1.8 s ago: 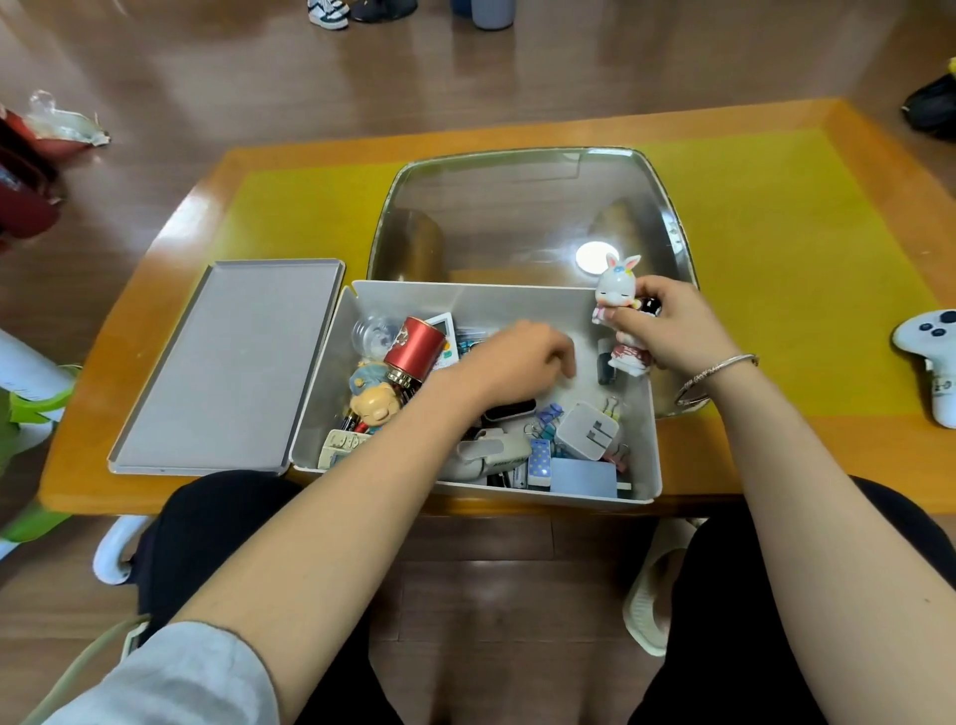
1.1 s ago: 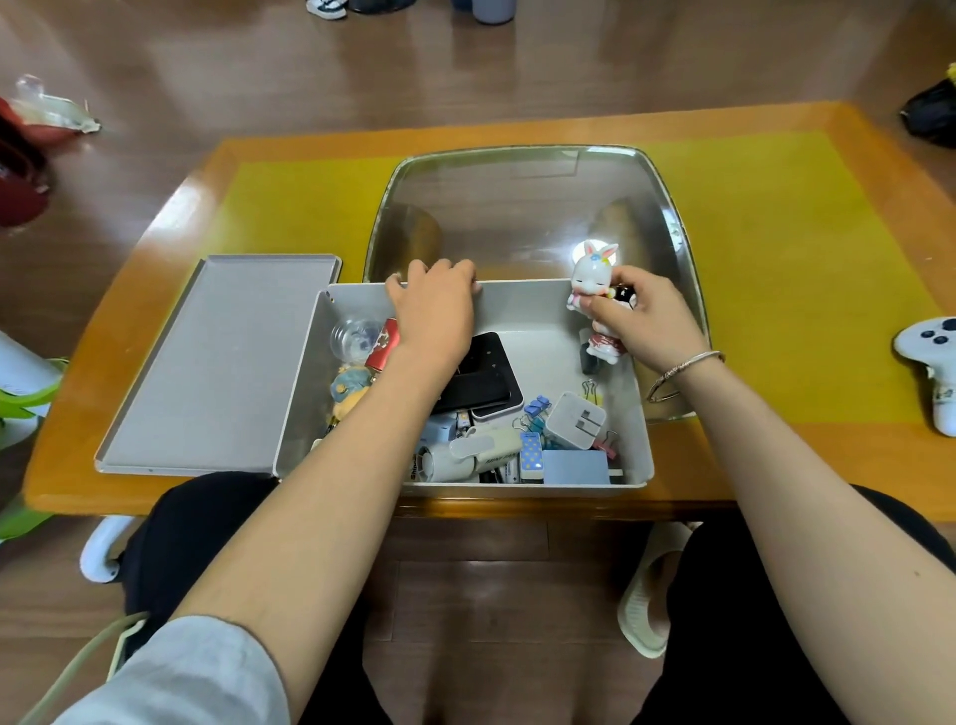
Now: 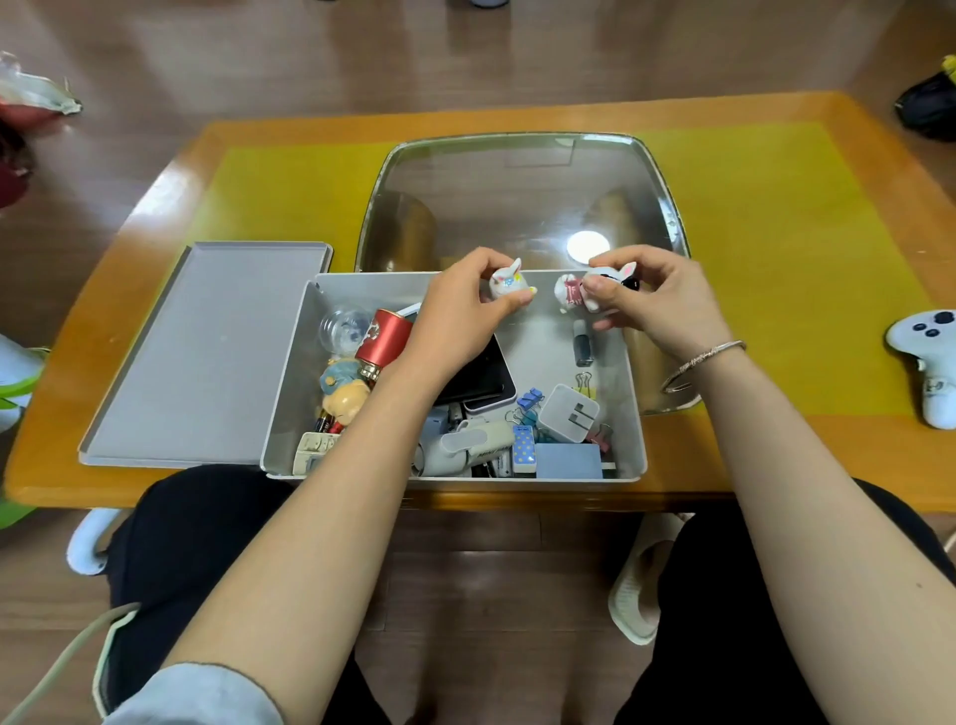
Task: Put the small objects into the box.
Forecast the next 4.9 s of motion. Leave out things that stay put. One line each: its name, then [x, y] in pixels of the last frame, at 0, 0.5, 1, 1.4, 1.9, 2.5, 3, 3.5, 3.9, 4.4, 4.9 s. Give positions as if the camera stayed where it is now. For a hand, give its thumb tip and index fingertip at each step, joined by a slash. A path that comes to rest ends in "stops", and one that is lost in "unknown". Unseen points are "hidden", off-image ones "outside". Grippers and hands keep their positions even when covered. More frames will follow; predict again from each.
white rabbit figurine with pastel bow: [508, 283] [513, 322] [530, 332] [512, 327] [506, 310] [499, 312] [500, 313] [514, 313] [528, 314] stops
white rabbit figurine with black hat: [593, 288] [586, 287] [570, 301] [559, 309] [559, 322] stops
left hand: [530, 294]/[515, 271] [526, 335]/[526, 305] [543, 337]/[515, 321] [525, 331]/[504, 312] [516, 319]/[503, 302] [514, 317]/[503, 300] [513, 320]/[503, 302] [526, 321]/[510, 305] [533, 321]/[524, 303] stops
right hand: [586, 280]/[591, 268] [588, 292]/[591, 260] [562, 313]/[574, 287] [548, 315]/[558, 292] [556, 304]/[557, 281] [556, 289]/[563, 281] [558, 295]/[567, 284] [552, 296]/[564, 281] [560, 291]/[569, 275] [559, 292]/[566, 282] [560, 294]/[565, 283]

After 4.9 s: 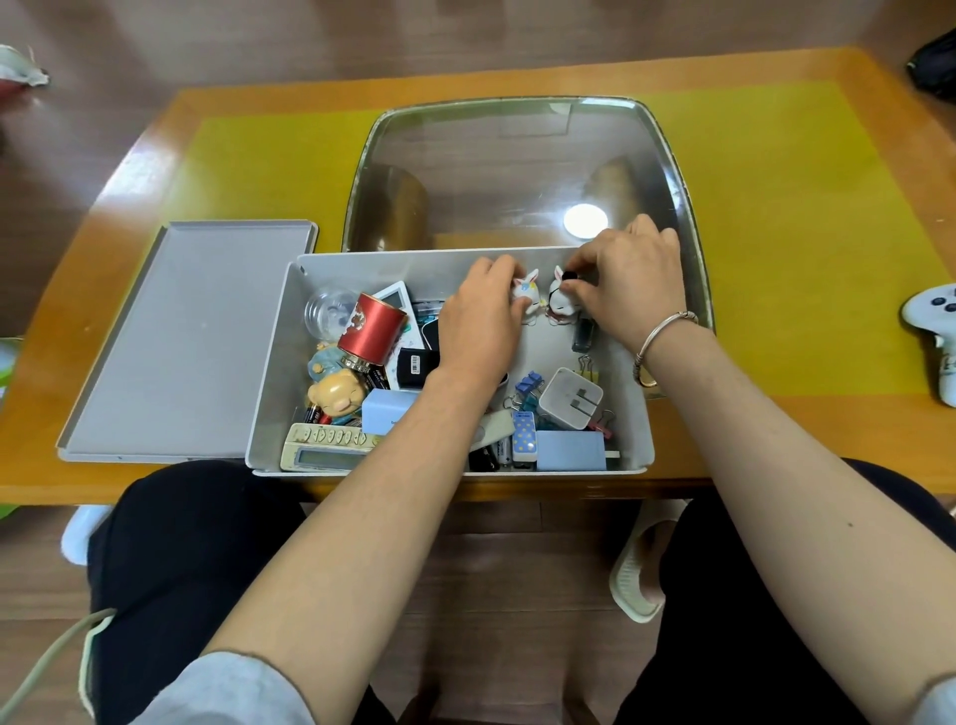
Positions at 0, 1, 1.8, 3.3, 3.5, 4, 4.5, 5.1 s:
white rabbit figurine with pastel bow: [526, 292] [526, 295] [532, 292] [529, 293] [534, 292] stops
left hand: [525, 298]/[518, 278] [546, 352]/[602, 336] [517, 285]/[520, 258] [525, 296]/[521, 275] [529, 296]/[527, 276] [540, 295]/[539, 273] [543, 296]/[538, 272] [589, 343]/[582, 341]
right hand: [561, 273]/[566, 261] [583, 267]/[583, 256] [562, 280]/[565, 258] [570, 276]/[577, 260] [569, 273]/[576, 261] [570, 276]/[577, 259] stops

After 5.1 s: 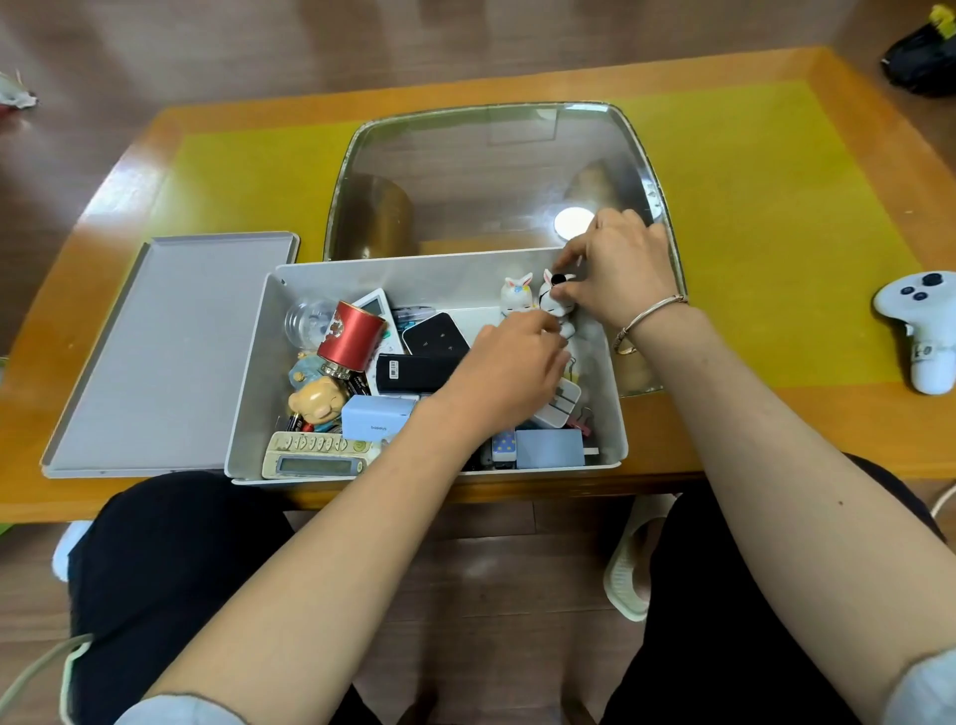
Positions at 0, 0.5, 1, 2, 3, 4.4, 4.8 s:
white rabbit figurine with black hat: [554, 296] [555, 298] [555, 297] [553, 298] [534, 303] stops
orange and blue animal figurine: [314, 387] [314, 387] [314, 387] [314, 387] [314, 387] [308, 369] [400, 325]
small gray USB drive: [563, 330] [542, 330] [546, 329] [541, 331] [541, 331] [541, 331] hidden
black rectangular power bank: [415, 374] [415, 374] [415, 374] [415, 374] [360, 413] hidden [431, 401]
left hand: [564, 343]/[559, 341] [566, 371]/[550, 358] [568, 369]/[553, 352] [508, 344]/[512, 314] [270, 379]/[260, 304] [249, 301]/[289, 310] [379, 289]/[377, 288]
right hand: [548, 281]/[555, 263] [548, 282]/[555, 267] [548, 284]/[553, 265] [547, 271]/[558, 248] [381, 412]/[386, 382] [317, 399]/[300, 370] [394, 374]/[417, 318]

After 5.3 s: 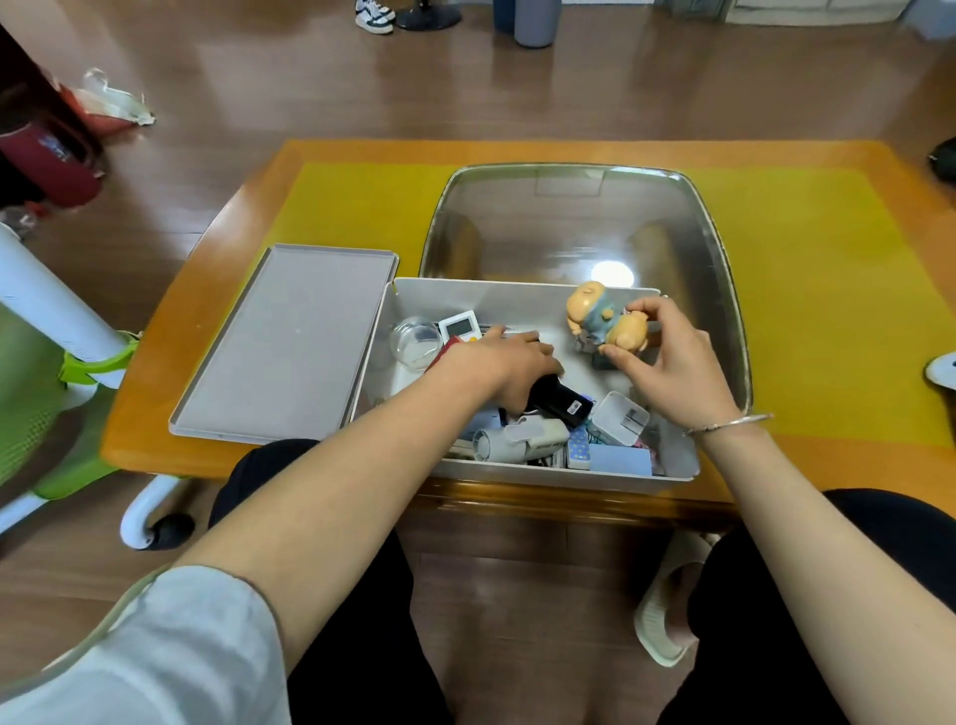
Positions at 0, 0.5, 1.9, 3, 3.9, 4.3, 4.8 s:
orange and blue animal figurine: [605, 320] [607, 326] [608, 325] [608, 325] [565, 328] [537, 332] [537, 343]
black pocket Wi-Fi device with white rim: hidden hidden [465, 421] [444, 385] [452, 398] [453, 398] [456, 391]
black rectangular power bank: [560, 401] [553, 400] [518, 383] [518, 400] [509, 383] [505, 381] [491, 376]
small red can: [445, 351] [434, 357] [431, 375] stops
left hand: [516, 405]/[559, 370] [542, 409]/[552, 379] [514, 379]/[514, 335] [516, 363]/[505, 364] [504, 361]/[510, 347] [506, 363]/[508, 363] [506, 355]/[504, 356]
right hand: [600, 352]/[626, 317] [607, 355]/[627, 321] [607, 354]/[629, 318] [607, 355]/[628, 319] [568, 348]/[584, 311] [545, 352]/[557, 319] [578, 334]/[568, 307]

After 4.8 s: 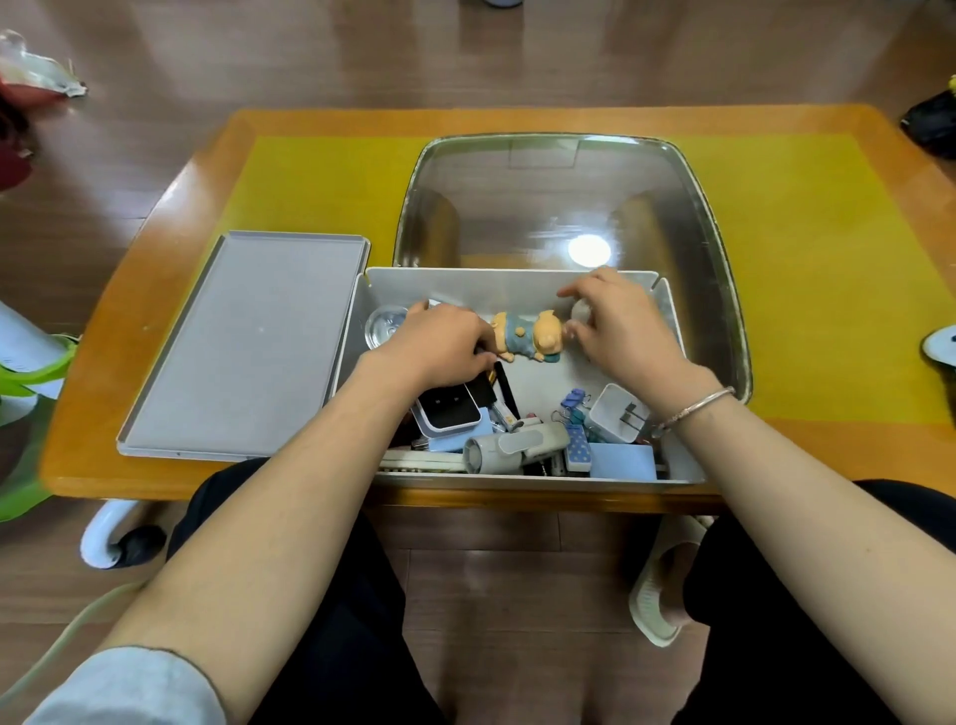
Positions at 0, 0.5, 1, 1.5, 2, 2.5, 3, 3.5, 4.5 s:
black pocket Wi-Fi device with white rim: [445, 404] [473, 400] [462, 398] [455, 391] [460, 395] [451, 402] [437, 389] stops
black rectangular power bank: [485, 387] [511, 383] [514, 372] [475, 357] stops
left hand: [494, 350]/[492, 350] [529, 356]/[518, 317] [514, 393]/[490, 346] [481, 344]/[496, 366] [487, 331]/[486, 323] [508, 354]/[504, 315] [521, 351]/[508, 313] [517, 346]/[508, 319] [590, 323]/[582, 291]
right hand: [572, 324]/[561, 295] [594, 322]/[595, 293] [556, 339]/[551, 320] [553, 385]/[510, 372] [544, 402]/[501, 385] [528, 412]/[491, 381] [543, 375]/[518, 357] [587, 315]/[593, 290] [616, 309]/[626, 293]

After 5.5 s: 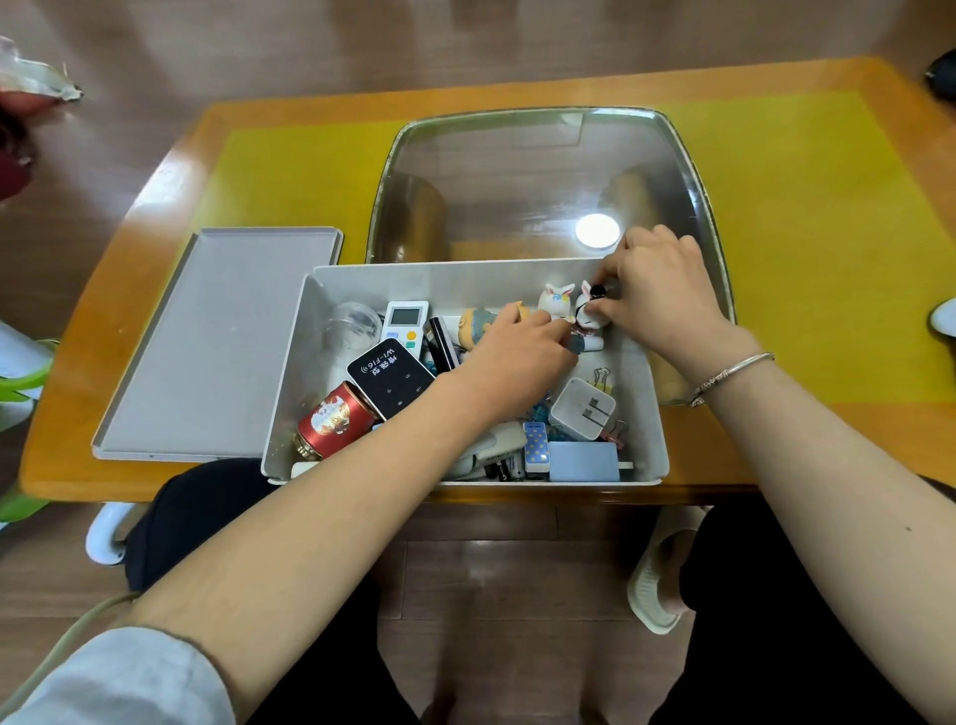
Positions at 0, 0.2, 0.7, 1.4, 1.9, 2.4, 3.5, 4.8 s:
gray plastic storage box: [468, 372] [468, 372] [468, 372] [479, 373] [482, 373] [487, 363] [493, 345] [485, 347]
white plug charger: [583, 408] [583, 408] [583, 408] [552, 403] [552, 400] [568, 400] [392, 288] [392, 288]
black pocket Wi-Fi device with white rim: [393, 380] [393, 380] [393, 380] [393, 380] [393, 380] [393, 380] [400, 366] [627, 257]
left hand: [541, 362]/[574, 355] [529, 363]/[561, 350] [516, 337]/[544, 314] [308, 313]/[298, 261] [355, 355]/[303, 261] [341, 331]/[309, 258] [332, 316]/[319, 247] [538, 330]/[541, 328]
right hand: [587, 295]/[599, 274] [587, 295]/[598, 272] [598, 294]/[605, 263] [537, 415]/[540, 372] [521, 417]/[544, 378] [530, 405]/[583, 402] [415, 356]/[444, 370] [654, 249]/[648, 255]

